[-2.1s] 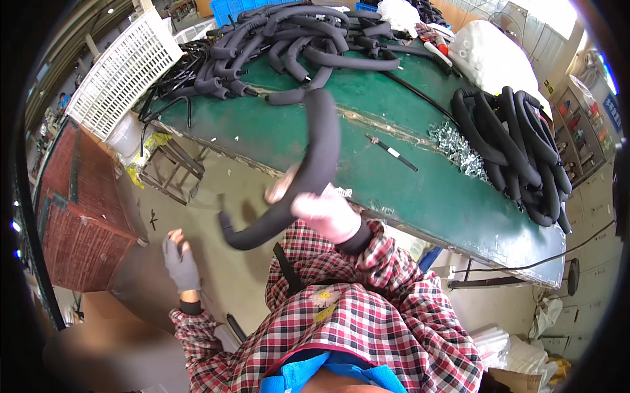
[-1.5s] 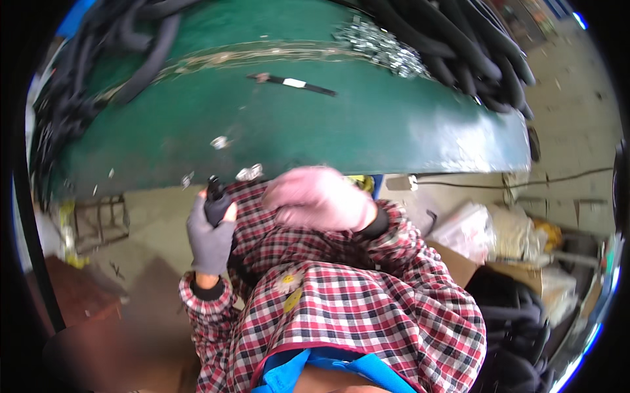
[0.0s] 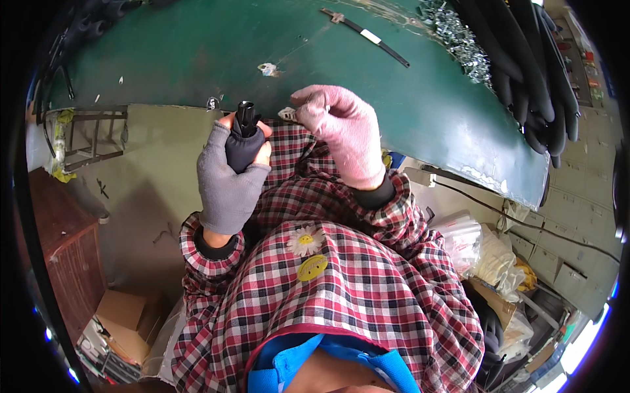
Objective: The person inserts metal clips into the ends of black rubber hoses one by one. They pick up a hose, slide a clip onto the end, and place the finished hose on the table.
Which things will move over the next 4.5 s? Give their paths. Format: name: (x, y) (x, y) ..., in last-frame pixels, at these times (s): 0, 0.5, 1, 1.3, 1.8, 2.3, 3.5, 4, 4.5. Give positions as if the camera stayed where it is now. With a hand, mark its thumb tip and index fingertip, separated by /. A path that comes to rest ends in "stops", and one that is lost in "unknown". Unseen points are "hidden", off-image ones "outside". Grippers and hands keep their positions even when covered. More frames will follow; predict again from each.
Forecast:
black foam-covered curved hose: (243, 145) (236, 148) (238, 156) (242, 151) (269, 145) (289, 147) (257, 141) (254, 142) (245, 148)
small silver metal clip: (296, 111) (269, 138) (260, 139) (272, 131) (277, 102) (285, 110) hidden hidden (293, 123)
left hand: (267, 148)/(256, 118) (264, 145)/(245, 122) (263, 154)/(243, 128) (266, 147)/(247, 122) (294, 147)/(275, 112) (300, 151)/(286, 116) (275, 140)/(260, 117) (273, 138)/(257, 117) (271, 143)/(252, 112)
right hand: (301, 112)/(302, 107) (273, 144)/(264, 141) (268, 138)/(246, 133) (268, 140)/(256, 129) (286, 97)/(261, 91) (293, 99)/(264, 99) (282, 119)/(255, 120) (287, 124)/(264, 122) (303, 122)/(280, 110)

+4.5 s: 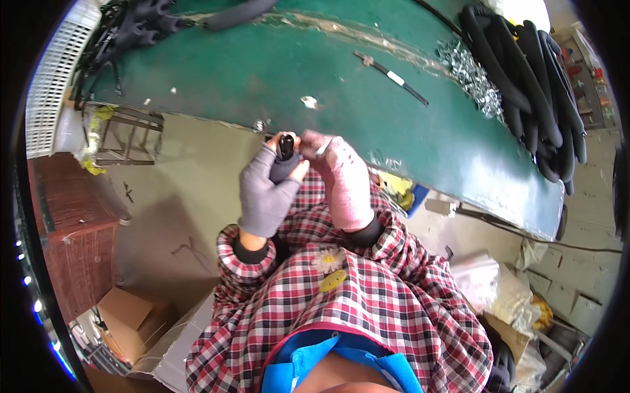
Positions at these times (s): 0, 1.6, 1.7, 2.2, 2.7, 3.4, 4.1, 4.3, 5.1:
black foam-covered curved hose: (283, 164) (311, 157) (306, 159) (299, 168) (303, 167) (310, 174) (316, 185) stops
thin black tool with white band: (394, 78) (394, 78) (394, 78) (382, 89) (370, 124) (348, 134) (345, 149) (342, 151) (333, 158)
small silver metal clip: (323, 147) (324, 128) (319, 134) (311, 145) (317, 144) (325, 149) (332, 160) (331, 160) hidden
left hand: (304, 163)/(292, 136) (325, 161)/(314, 137) (321, 161)/(309, 135) (313, 173)/(300, 157) (316, 171)/(307, 155) (320, 179)/(307, 161) (324, 189)/(311, 171) stops
right hand: (331, 147)/(314, 137) (369, 121)/(356, 95) (412, 98)/(413, 79) (397, 91)/(401, 90) (367, 124)/(360, 122) (347, 141)/(352, 133) (346, 149)/(366, 140) (345, 149)/(365, 140) (335, 158)/(353, 152)

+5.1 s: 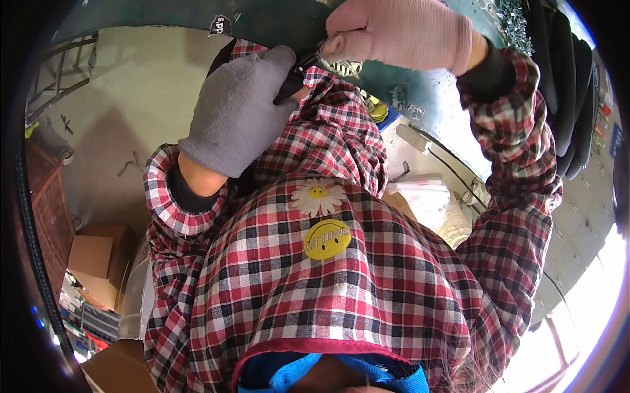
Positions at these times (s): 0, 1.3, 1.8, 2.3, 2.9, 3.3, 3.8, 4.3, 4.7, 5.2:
black foam-covered curved hose: (290, 84) (273, 97) (271, 128) (274, 80) (279, 85) (285, 72) (285, 75) (294, 70) (276, 64) (271, 56)
thin black tool with white band: (321, 51) outside stops
small silver metal clip: hidden hidden hidden hidden hidden hidden (522, 77) (526, 51) (491, 45) (429, 5)
left hand: (301, 91)/(283, 66) (288, 122)/(270, 72) (298, 136)/(283, 92) (293, 95)/(287, 58) (296, 99)/(300, 46) (301, 88)/(303, 37) (304, 89)/(301, 41) (311, 85)/(309, 38) (298, 84)/(291, 45) (289, 69)/(277, 30)
right hand: (328, 53)/(354, 48) (284, 133)/(278, 103) (278, 67)/(240, 101) (528, 29)/(542, 17) (515, 102)/(526, 93) (534, 83)/(542, 72) (532, 81)/(529, 74) (522, 63)/(527, 56) (495, 56)/(495, 56) (433, 7)/(426, 8)

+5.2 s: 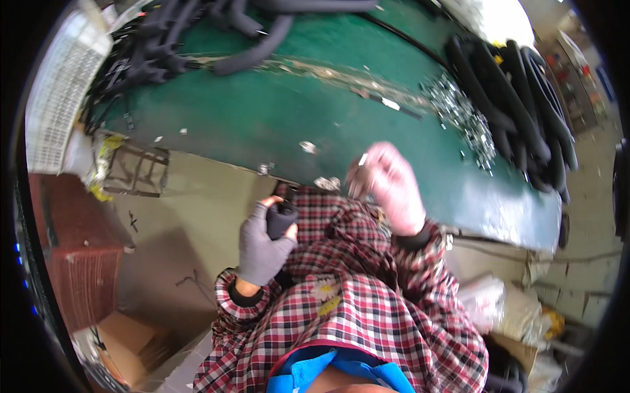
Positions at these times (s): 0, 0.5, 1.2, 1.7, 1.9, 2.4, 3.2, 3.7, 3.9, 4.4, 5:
black foam-covered curved hose: (281, 219) (285, 219) (273, 226) (289, 220) (279, 222) (282, 227) (307, 227) (314, 224) (298, 216) (293, 213) (295, 217)
thin black tool with white band: (389, 103) (389, 103) (389, 103) (389, 103) (389, 103) (389, 103) (389, 103) (389, 103) (389, 103) (380, 141) (338, 183)
small silver metal clip: (362, 160) (463, 111) (302, 216) (302, 220) (302, 222) (309, 212) (321, 193) (313, 187) (310, 185) (313, 188) (318, 193)
left hand: (293, 227)/(282, 202) (298, 227)/(289, 202) (287, 231)/(282, 209) (302, 227)/(289, 200) (296, 229)/(282, 203) (298, 231)/(282, 204) (320, 228)/(306, 200) (323, 224)/(311, 195) (311, 219)/(298, 191) (304, 216)/(303, 185) (305, 222)/(306, 188)
right hand: (364, 161)/(362, 162) (460, 120)/(462, 119) (302, 223)/(303, 221) (309, 217)/(309, 219) (308, 212)/(280, 209) (307, 215)/(287, 214) (334, 189)/(313, 186) (329, 190)/(309, 182) (346, 185)/(339, 160) (384, 142)/(381, 137) (344, 186)/(343, 180)

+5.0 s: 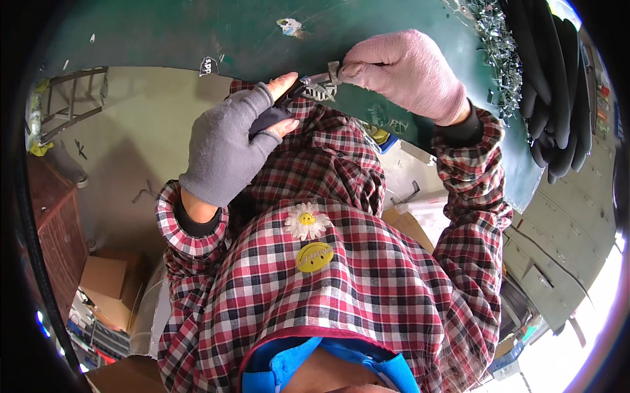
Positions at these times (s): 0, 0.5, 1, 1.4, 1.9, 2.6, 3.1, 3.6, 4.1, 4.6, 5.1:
black foam-covered curved hose: (270, 117) (275, 129) (280, 126) (279, 123) (159, 200) outside (587, 113) (583, 128) stops
black foam-covered curved hose: hidden hidden hidden hidden hidden hidden hidden hidden hidden (188, 275) (246, 200)
thin black tool with white band: (340, 72) (339, 82) (333, 86) (316, 89) (362, 19) (384, 19) stops
small silver metal clip: (305, 82) (312, 95) (316, 96) hidden hidden hidden hidden hidden hidden hidden hidden
left hand: (283, 123)/(289, 74) (281, 135)/(296, 86) (283, 135)/(300, 88) (281, 130)/(299, 88) (175, 223)/(150, 150) unknown
right hand: (347, 77)/(345, 69) (348, 83)/(357, 79) (339, 88)/(359, 82) (326, 93)/(348, 81) (357, 32)/(364, 15) (547, 137)/(564, 143) (594, 155)/(598, 153) (569, 118)/(572, 113) unknown

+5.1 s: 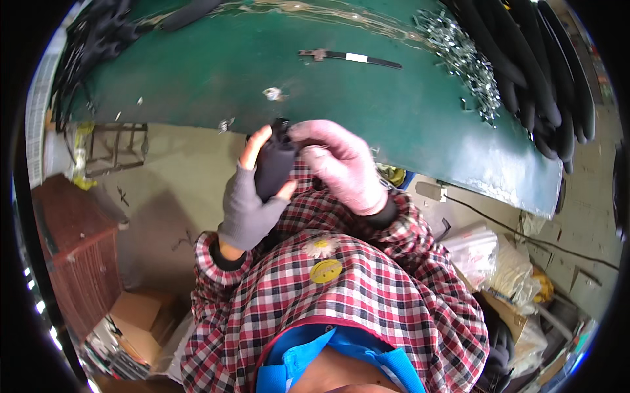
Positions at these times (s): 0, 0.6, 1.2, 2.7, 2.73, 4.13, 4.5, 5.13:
black foam-covered curved hose: (275, 167) (262, 173) (233, 189) (261, 177) (265, 177) (276, 171) (277, 171) (283, 176)
thin black tool with white band: (353, 57) (353, 57) (353, 57) (353, 57) (353, 57) (342, 94) (342, 110) (328, 136)
small silver metal clip: hidden (465, 104) (277, 157) (298, 125) (295, 126) (293, 141) (295, 138) (303, 147)
left hand: (288, 180)/(263, 128) (259, 179)/(243, 157) (256, 187)/(234, 159) (288, 176)/(263, 145) (289, 176)/(265, 145) (290, 176)/(274, 151) (292, 174)/(277, 147) (290, 186)/(281, 156)
right hand: (305, 153)/(296, 138) (464, 105)/(473, 103) (284, 168)/(278, 161) (306, 124)/(286, 121) (303, 124)/(283, 122) (336, 90)/(337, 83) (336, 110)/(327, 97) (335, 135)/(326, 128)

